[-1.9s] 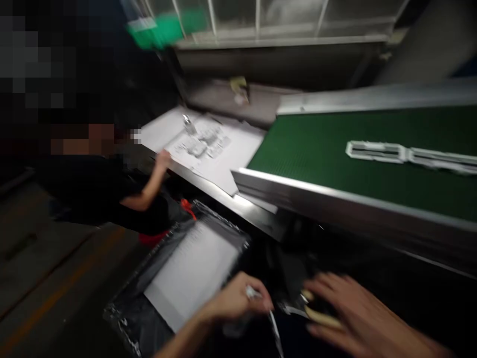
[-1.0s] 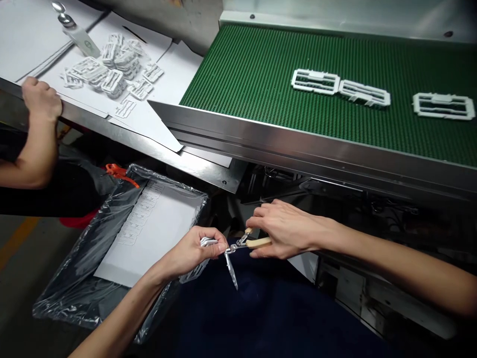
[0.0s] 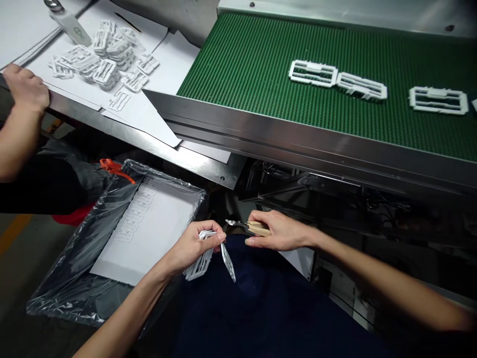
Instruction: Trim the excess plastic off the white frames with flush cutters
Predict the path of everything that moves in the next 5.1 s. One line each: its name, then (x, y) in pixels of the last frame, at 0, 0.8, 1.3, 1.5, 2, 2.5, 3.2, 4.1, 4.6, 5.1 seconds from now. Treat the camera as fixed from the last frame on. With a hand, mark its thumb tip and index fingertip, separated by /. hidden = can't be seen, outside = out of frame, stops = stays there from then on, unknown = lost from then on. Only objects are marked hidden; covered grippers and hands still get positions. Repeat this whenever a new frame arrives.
flush cutters with beige handles: (249, 227) (244, 217) (247, 214) (245, 214) (244, 217) (244, 218) (242, 218) (241, 215) (240, 214) (242, 210)
small stack of white plastic frames: (204, 257) (221, 240) (208, 239) (206, 239) (204, 242) (203, 242) (204, 241) stops
left hand: (229, 236)/(224, 242) (220, 220)/(231, 213) (204, 210)/(224, 217) (203, 212)/(221, 217) (203, 217)/(222, 219) (202, 216)/(220, 220) (204, 215)/(220, 217) (206, 213)/(221, 216) (206, 212)/(220, 217) (205, 209)/(220, 213)
right hand: (247, 246)/(250, 234) (232, 231)/(240, 228) (252, 221)/(253, 215) (251, 221)/(252, 215) (249, 224)/(254, 220) (248, 225)/(255, 223) (245, 223)/(248, 214) (247, 222)/(251, 213) (249, 215)/(251, 212) (244, 213)/(250, 212)

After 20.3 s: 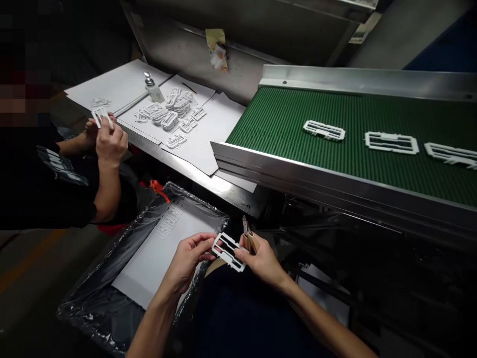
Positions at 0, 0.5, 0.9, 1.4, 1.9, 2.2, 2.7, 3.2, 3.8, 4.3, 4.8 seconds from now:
flush cutters with beige handles: (247, 236) (251, 230) (261, 222) (249, 220) (246, 229) (255, 230) (265, 241) (265, 247) (263, 249) (263, 250) (268, 253)
single white plastic frame: (229, 252) (232, 245) (223, 233) (224, 239) (240, 268) (241, 262) (256, 276) (257, 283) (257, 287) (257, 288) (258, 291)
left hand: (215, 238)/(219, 237) (220, 236)/(221, 237) (209, 229)/(206, 229) (212, 238)/(207, 231) (235, 245)/(234, 250) (233, 246)/(232, 249) (245, 252)/(242, 257) (248, 262)/(243, 270) (248, 266)/(243, 273) (246, 268)/(242, 274) (254, 261)/(250, 268)
right hand: (236, 250)/(242, 249) (239, 242)/(245, 243) (246, 233)/(250, 234) (239, 231)/(244, 233) (240, 248)/(246, 244) (243, 248)/(248, 245) (255, 261)/(260, 255) (257, 272)/(260, 263) (256, 271)/(259, 264) (256, 274)/(258, 266) (265, 273)/(261, 261)

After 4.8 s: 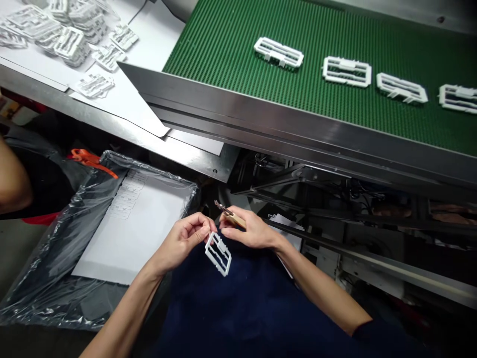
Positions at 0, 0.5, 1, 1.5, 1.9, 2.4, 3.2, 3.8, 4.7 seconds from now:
flush cutters with beige handles: (230, 215) (249, 231) (251, 233) (257, 224) (271, 217) (266, 217) (266, 212) (266, 212) (272, 219)
single white plastic frame: (218, 254) (224, 253) (228, 255) (228, 250) (233, 233) (234, 230) (236, 228) (235, 229) (235, 233)
left hand: (213, 226)/(210, 233) (223, 225)/(220, 235) (229, 226)/(226, 236) (232, 219)/(229, 228) (234, 212)/(246, 211) (235, 205)/(251, 207) (236, 202)/(252, 203) (236, 203)/(252, 204) (235, 208)/(252, 209)
right hand: (226, 234)/(223, 224) (263, 242)/(256, 228) (269, 240)/(269, 232) (269, 230)/(278, 232) (273, 222)/(275, 220) (273, 222)/(271, 213) (273, 215)/(275, 211) (272, 215)/(277, 212) (275, 223)/(280, 220)

